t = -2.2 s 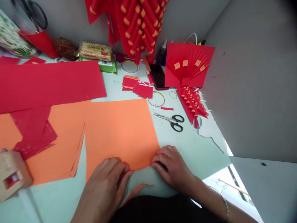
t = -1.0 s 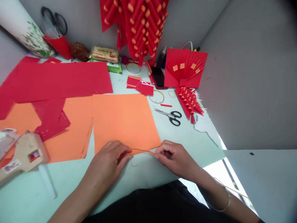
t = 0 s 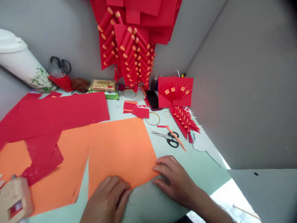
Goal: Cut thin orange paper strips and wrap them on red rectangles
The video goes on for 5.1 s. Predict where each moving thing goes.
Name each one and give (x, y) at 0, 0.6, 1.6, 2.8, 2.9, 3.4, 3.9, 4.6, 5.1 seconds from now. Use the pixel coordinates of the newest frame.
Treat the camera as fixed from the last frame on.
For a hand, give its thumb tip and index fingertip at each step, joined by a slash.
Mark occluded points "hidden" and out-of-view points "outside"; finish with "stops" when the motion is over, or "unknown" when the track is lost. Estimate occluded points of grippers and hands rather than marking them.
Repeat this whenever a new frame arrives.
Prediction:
left hand: (132, 189)/(130, 192) (140, 190)/(138, 192) (140, 183)/(137, 189) (142, 180)/(136, 189) (142, 180)/(136, 189) (141, 179)/(136, 189) (142, 180)/(136, 189) (139, 183)/(135, 190) (133, 187)/(130, 193)
right hand: (158, 177)/(155, 170) (155, 179)/(153, 180) (160, 175)/(159, 177) (161, 173)/(161, 175) (161, 173)/(162, 175) (161, 172)/(164, 175) (164, 170)/(163, 170) (162, 182)/(151, 179) (163, 182)/(152, 179)

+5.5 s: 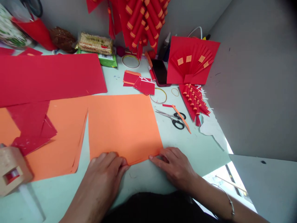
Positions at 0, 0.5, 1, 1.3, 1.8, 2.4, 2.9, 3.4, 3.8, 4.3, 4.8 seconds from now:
left hand: (128, 165)/(126, 170) (125, 169)/(120, 172) (122, 171)/(117, 173) (120, 169)/(113, 174) (117, 173)/(108, 176) (111, 174)/(106, 180) (105, 176)/(100, 183) (103, 176)/(97, 184) (100, 178)/(94, 183) (93, 183)/(91, 176) (124, 195)/(141, 181)

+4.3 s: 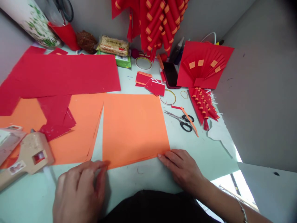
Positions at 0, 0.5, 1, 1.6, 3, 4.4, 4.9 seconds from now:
left hand: (104, 172)/(103, 166) (132, 187)/(148, 176) (130, 181)/(147, 169) (127, 186)/(143, 171) (107, 189)/(118, 173) unknown
right hand: (172, 163)/(159, 156) (171, 164)/(159, 157) (171, 164)/(159, 156) (170, 167)/(159, 158) (177, 163)/(165, 155) (148, 178)/(138, 169) (178, 167)/(165, 156)

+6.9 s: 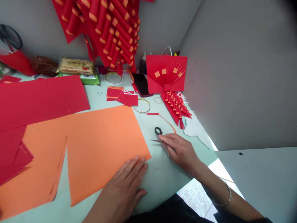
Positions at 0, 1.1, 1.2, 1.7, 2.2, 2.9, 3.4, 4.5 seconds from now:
small black-handled scissors: (162, 141) (159, 151) (159, 152) (160, 152) (161, 153) (160, 153) (160, 155) (158, 158)
left hand: (143, 188)/(147, 167) (148, 181)/(147, 157) (148, 181)/(147, 157) (147, 181)/(145, 157) (148, 181)/(146, 157) (148, 182)/(146, 157) (148, 182)/(146, 157) (148, 184)/(145, 157)
right hand: (168, 143)/(159, 136) (168, 160)/(162, 151) (168, 160)/(162, 151) (168, 160)/(162, 152) (169, 161)/(163, 152) (168, 162)/(163, 152) (168, 164)/(163, 154) (166, 167)/(160, 156)

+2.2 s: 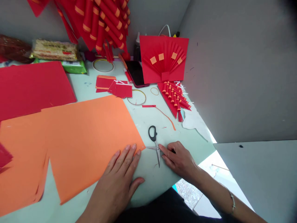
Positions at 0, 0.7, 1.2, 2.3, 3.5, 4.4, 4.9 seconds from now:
small black-handled scissors: (156, 147) (155, 148) (155, 150) (154, 153) (150, 154) stops
left hand: (142, 176)/(140, 152) (143, 177)/(141, 152) (143, 177)/(140, 153) (143, 180)/(139, 152) (139, 185)/(132, 157) (139, 182)/(131, 153) (139, 183)/(130, 154)
right hand: (165, 155)/(159, 146) (164, 157)/(159, 147) (163, 159)/(158, 148) (162, 162)/(156, 150) (159, 163)/(153, 152) stops

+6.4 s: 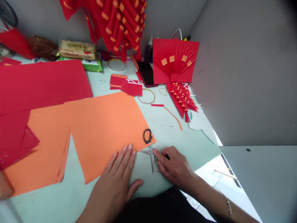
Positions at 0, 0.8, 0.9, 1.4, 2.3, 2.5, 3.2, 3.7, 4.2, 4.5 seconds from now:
small black-handled scissors: (151, 152) (149, 153) (147, 152) (147, 155) (141, 156) (144, 157) (139, 160) (138, 156) (139, 158) (137, 161)
left hand: (143, 180)/(138, 152) (138, 182)/(132, 154) (137, 183)/(130, 155) (138, 183)/(131, 155) (132, 188)/(125, 159) (132, 187)/(126, 158) (131, 189)/(124, 160) (130, 188)/(122, 160) stops
right hand: (159, 161)/(154, 151) (157, 161)/(151, 150) (156, 161)/(150, 151) (154, 164)/(149, 153) (150, 164)/(145, 154) (151, 166)/(146, 154) (148, 170)/(142, 158) (147, 164)/(140, 154) (148, 167)/(141, 156) (145, 168)/(139, 157)

